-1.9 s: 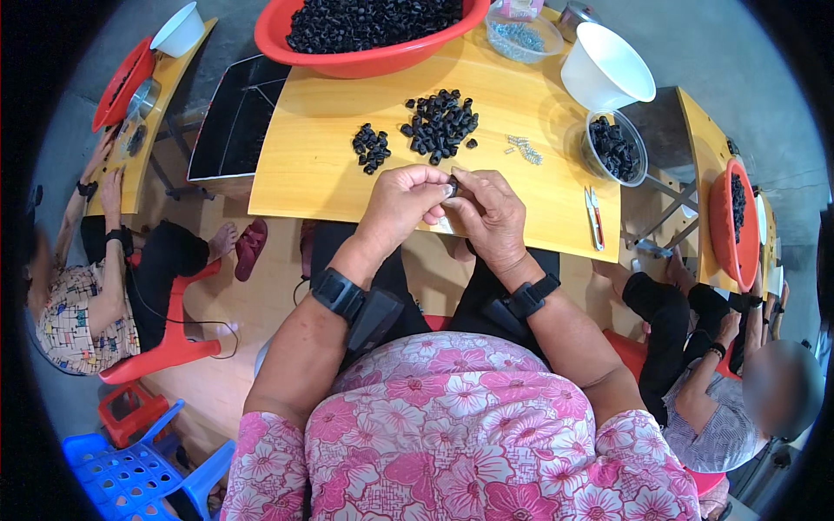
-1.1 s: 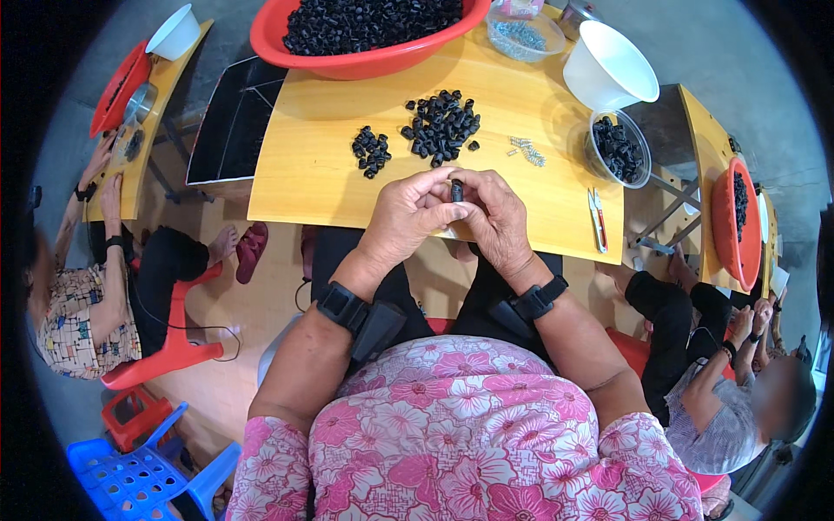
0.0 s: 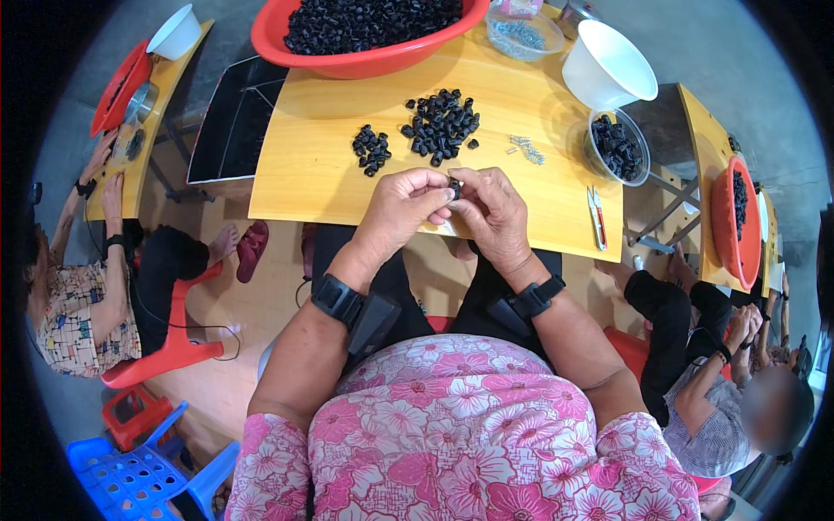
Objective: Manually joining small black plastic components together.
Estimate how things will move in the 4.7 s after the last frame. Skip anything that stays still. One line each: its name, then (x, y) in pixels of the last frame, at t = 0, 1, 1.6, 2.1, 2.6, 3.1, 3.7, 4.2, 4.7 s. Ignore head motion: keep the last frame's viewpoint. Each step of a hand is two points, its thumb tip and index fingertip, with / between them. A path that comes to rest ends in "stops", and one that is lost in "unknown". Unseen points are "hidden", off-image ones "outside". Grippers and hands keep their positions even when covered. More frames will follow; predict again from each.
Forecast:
small black plastic piece: hidden hidden hidden hidden hidden (476, 134) (466, 189) (462, 195) (458, 197)
left hand: (448, 192)/(452, 191) (462, 212)/(463, 178) (460, 205)/(457, 177) (450, 211)/(460, 178) (457, 213)/(460, 209) (461, 213)/(465, 209) (451, 189)/(457, 189) (455, 200)/(458, 195) (454, 204)/(457, 199)
right hand: (453, 204)/(456, 174) (457, 204)/(456, 177) (458, 196)/(455, 177) (614, 151)/(625, 130) (492, 138)/(484, 125) (486, 145)/(482, 132) (472, 197)/(468, 184) (471, 202)/(465, 191) (510, 173)/(507, 167)

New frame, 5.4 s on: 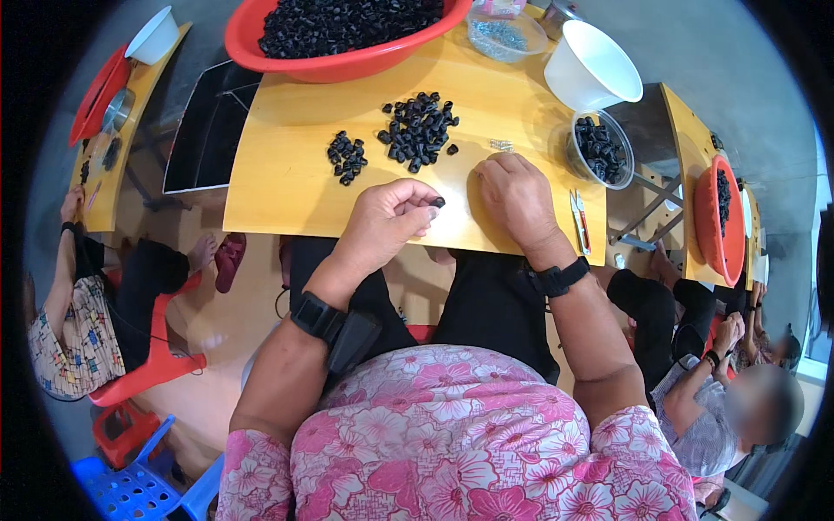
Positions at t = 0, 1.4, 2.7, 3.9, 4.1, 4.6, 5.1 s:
small black plastic piece: (452, 150) (452, 150) hidden (460, 180) (458, 191) (448, 194) (443, 197)
right hand: (486, 177)/(490, 183) (449, 211)/(450, 196) (460, 170)/(460, 166) (466, 184)/(466, 178) (463, 195)/(462, 187) (458, 196)/(450, 186) (452, 200)/(445, 189)

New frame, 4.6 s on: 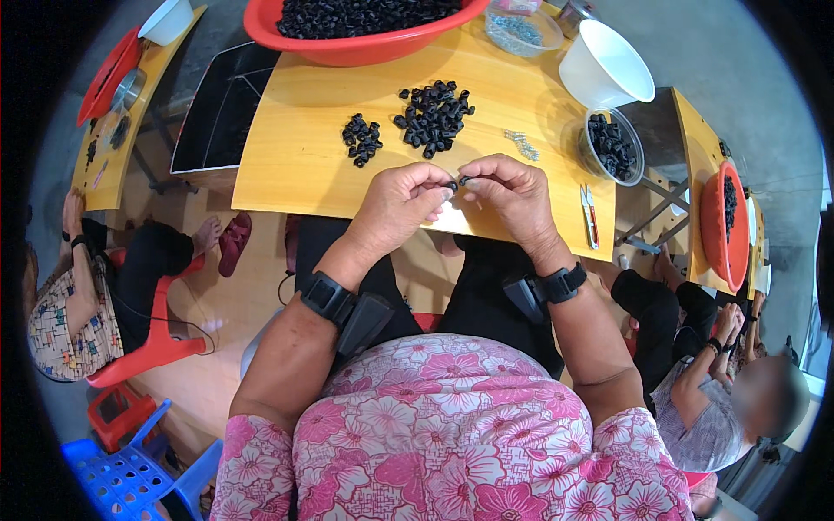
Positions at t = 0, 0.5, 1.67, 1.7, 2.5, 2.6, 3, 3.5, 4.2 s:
left hand: (448, 193)/(451, 187) (449, 192)/(451, 188) (446, 189)/(449, 187) (446, 189)/(448, 186) (444, 188)/(448, 186) (443, 188)/(446, 187) (442, 186)/(448, 183) (445, 182)/(446, 185) (447, 202)/(451, 166)
right hand: (472, 184)/(464, 173) (466, 187)/(460, 175) (463, 183)/(456, 173) (463, 183)/(456, 173) (463, 183)/(457, 174) (461, 184)/(456, 175) (461, 184)/(455, 173) (441, 198)/(452, 168) (447, 198)/(449, 171)

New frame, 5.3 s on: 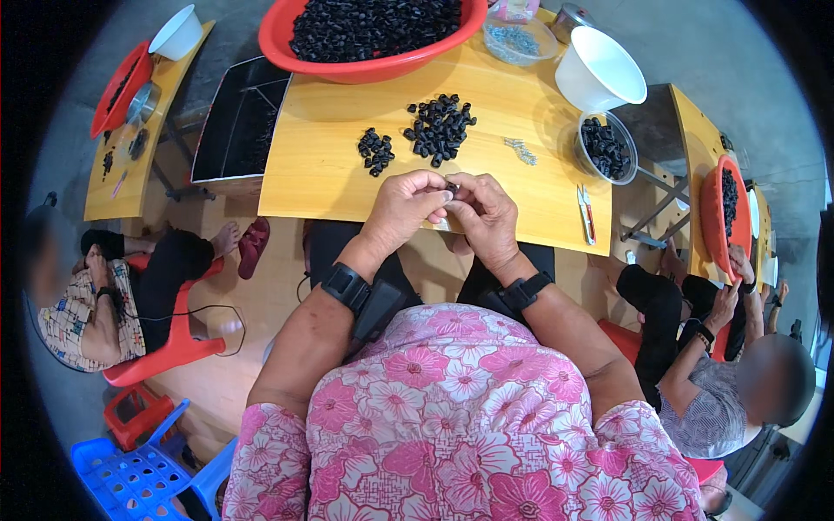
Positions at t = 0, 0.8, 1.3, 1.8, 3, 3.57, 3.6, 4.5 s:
left hand: (448, 194)/(449, 192) (455, 204)/(458, 178) (457, 207)/(459, 182) (448, 197)/(451, 192) (448, 192)/(452, 191) (457, 205)/(460, 176) (458, 207)/(461, 175) (449, 198)/(452, 193)

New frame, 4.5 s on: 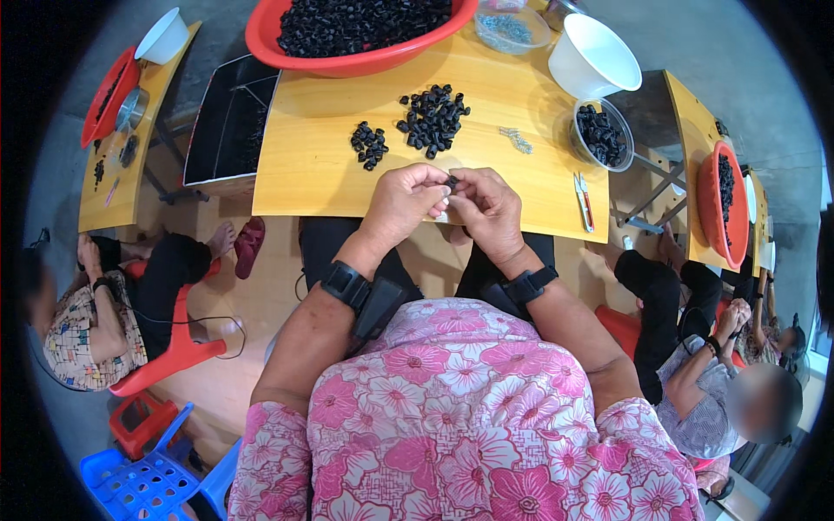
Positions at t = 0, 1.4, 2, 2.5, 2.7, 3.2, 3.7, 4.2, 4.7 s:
small black plastic piece: (451, 182) (451, 180) (451, 186) (456, 181) (491, 165) hidden hidden hidden hidden
small black plastic piece: (452, 181) (452, 179) (453, 185) (458, 180) (492, 166) hidden hidden hidden hidden
small black plastic piece: hidden hidden hidden hidden hidden hidden hidden (457, 144) (455, 181)
left hand: (445, 189)/(448, 184) (446, 183)/(446, 181) (456, 204)/(455, 174) (457, 198)/(453, 169) (445, 205)/(445, 167) (455, 204)/(454, 200) (455, 207)/(454, 200) (451, 198)/(452, 184) (448, 180)/(448, 178)
right hand: (452, 196)/(455, 174) (442, 197)/(452, 172) (453, 198)/(452, 175) (455, 190)/(456, 173) (489, 176)/(492, 159) (558, 138)/(561, 123) (458, 144)/(452, 130) (467, 152)/(462, 138) (456, 190)/(451, 174)

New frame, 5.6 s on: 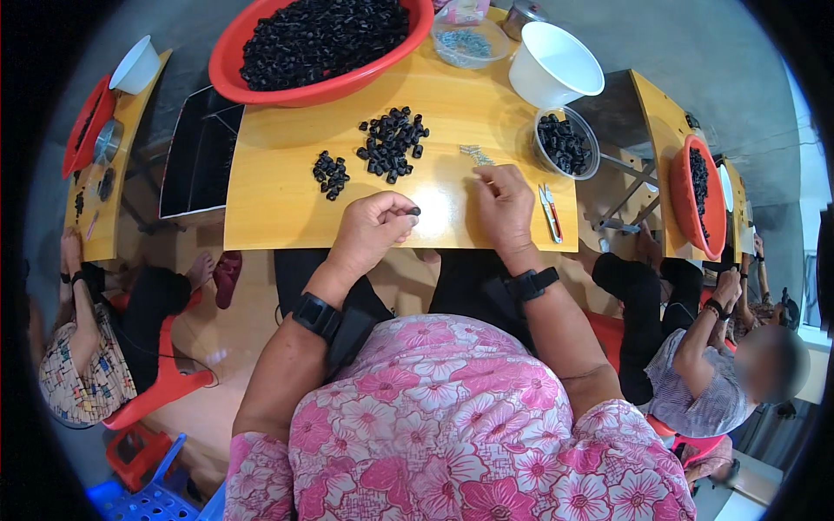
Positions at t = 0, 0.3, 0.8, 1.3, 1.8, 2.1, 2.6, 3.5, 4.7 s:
right hand: (476, 181)/(478, 178) (492, 170)/(491, 169) (485, 168)/(487, 163) (486, 176)/(484, 170) (482, 175)/(479, 172) (465, 191)/(466, 190) (437, 202)/(434, 197) (426, 207)/(422, 192) (414, 174)/(418, 163)

